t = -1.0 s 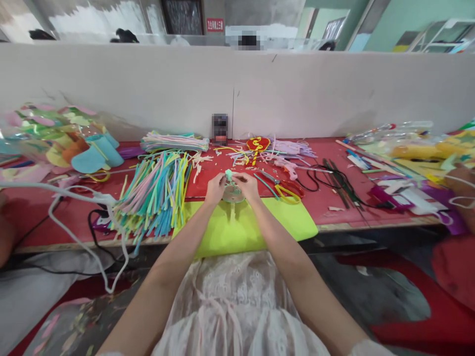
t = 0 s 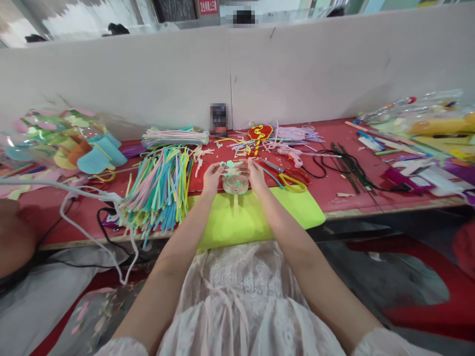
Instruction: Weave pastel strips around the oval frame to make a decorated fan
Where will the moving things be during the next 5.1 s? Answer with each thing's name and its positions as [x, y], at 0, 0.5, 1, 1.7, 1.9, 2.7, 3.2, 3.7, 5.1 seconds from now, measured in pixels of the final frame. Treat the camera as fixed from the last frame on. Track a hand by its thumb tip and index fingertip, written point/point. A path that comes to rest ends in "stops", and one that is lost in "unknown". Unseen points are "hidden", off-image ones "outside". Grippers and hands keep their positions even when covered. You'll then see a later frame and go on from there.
left hand: [223, 166]/[223, 165] [232, 172]/[231, 171] [232, 172]/[234, 172] [230, 173]/[231, 174] [229, 174]/[230, 174] [231, 172]/[231, 174] [231, 174]/[230, 174] [232, 174]/[231, 175] [220, 165]/[219, 161]
right hand: [246, 161]/[240, 162] [240, 165]/[239, 168] [240, 166]/[238, 168] [238, 167]/[238, 171] [237, 167]/[238, 172] [238, 167]/[239, 171] [244, 161]/[241, 162] [245, 160]/[243, 165] [241, 167]/[247, 163]

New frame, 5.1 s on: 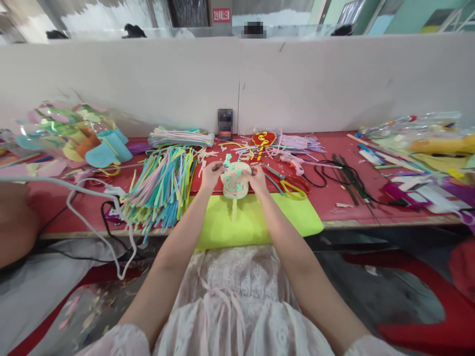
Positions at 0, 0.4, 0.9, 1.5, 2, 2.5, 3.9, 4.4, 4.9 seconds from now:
left hand: [224, 167]/[223, 163] [221, 158]/[220, 156] [225, 156]/[224, 154] [223, 158]/[222, 157] [223, 157]/[221, 157] [221, 161]/[222, 158] [215, 167]/[218, 163] [227, 174]/[229, 171] [228, 176]/[229, 173]

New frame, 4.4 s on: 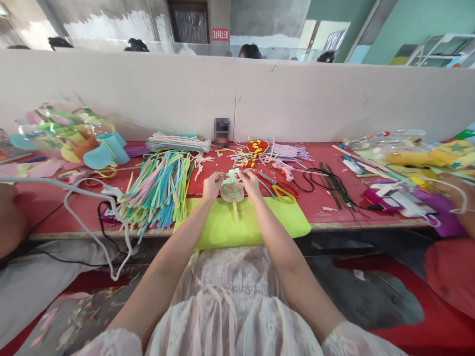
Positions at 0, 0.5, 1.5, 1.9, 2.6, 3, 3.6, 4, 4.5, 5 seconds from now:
left hand: [223, 178]/[225, 175] [223, 180]/[225, 177] [224, 180]/[226, 178] [224, 180]/[227, 178] [223, 178]/[226, 177] [225, 180]/[227, 178] [214, 178]/[215, 176] [211, 175]/[212, 174] stops
right hand: [241, 172]/[238, 174] [236, 175]/[236, 175] [236, 175]/[236, 176] [236, 176]/[237, 180] [236, 175]/[237, 179] [237, 174]/[237, 176] [234, 182]/[239, 180] [241, 173]/[242, 171] stops

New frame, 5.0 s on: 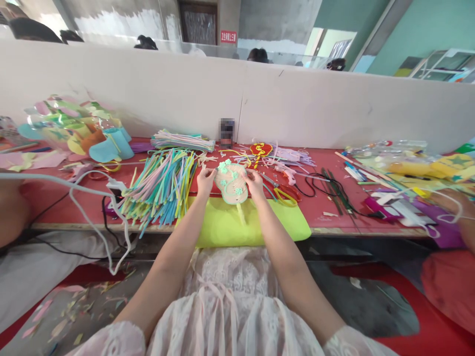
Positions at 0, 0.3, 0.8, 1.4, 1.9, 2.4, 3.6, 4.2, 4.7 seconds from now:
right hand: [244, 174]/[244, 171] [244, 174]/[244, 171] [243, 175]/[242, 172] [244, 174]/[244, 172] [248, 173]/[249, 170] [251, 172]/[252, 170] [245, 175]/[247, 173] [247, 176]/[246, 177] [246, 179]/[247, 181]

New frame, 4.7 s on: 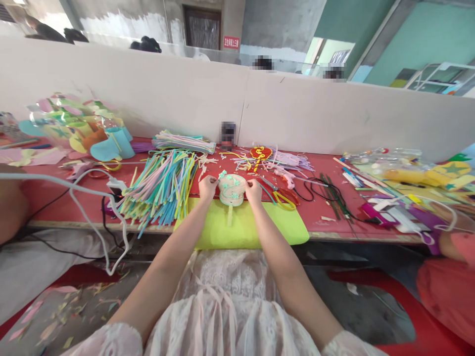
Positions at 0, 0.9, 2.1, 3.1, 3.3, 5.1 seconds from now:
right hand: [246, 182]/[246, 184] [250, 182]/[250, 183] [250, 181]/[249, 184] [241, 179]/[241, 183] [242, 179]/[242, 183] [177, 181]/[184, 187]

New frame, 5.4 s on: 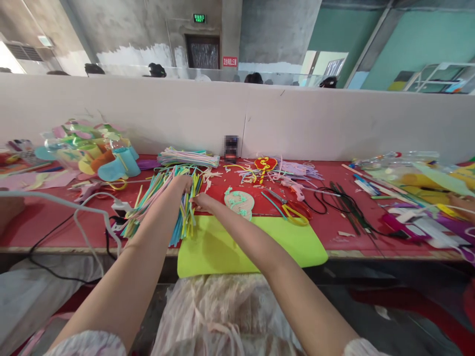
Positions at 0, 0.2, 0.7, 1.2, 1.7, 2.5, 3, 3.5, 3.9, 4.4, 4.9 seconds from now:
pale green strip: [191, 200] [228, 201] [274, 183] [261, 185] [266, 173] [270, 185] [265, 180] [266, 186] [263, 179] stops
right hand: [187, 194]/[195, 200] [209, 192]/[217, 195] [268, 181]/[265, 181] [256, 185]/[250, 189] [250, 189]/[248, 188] [246, 191]/[243, 192] stops

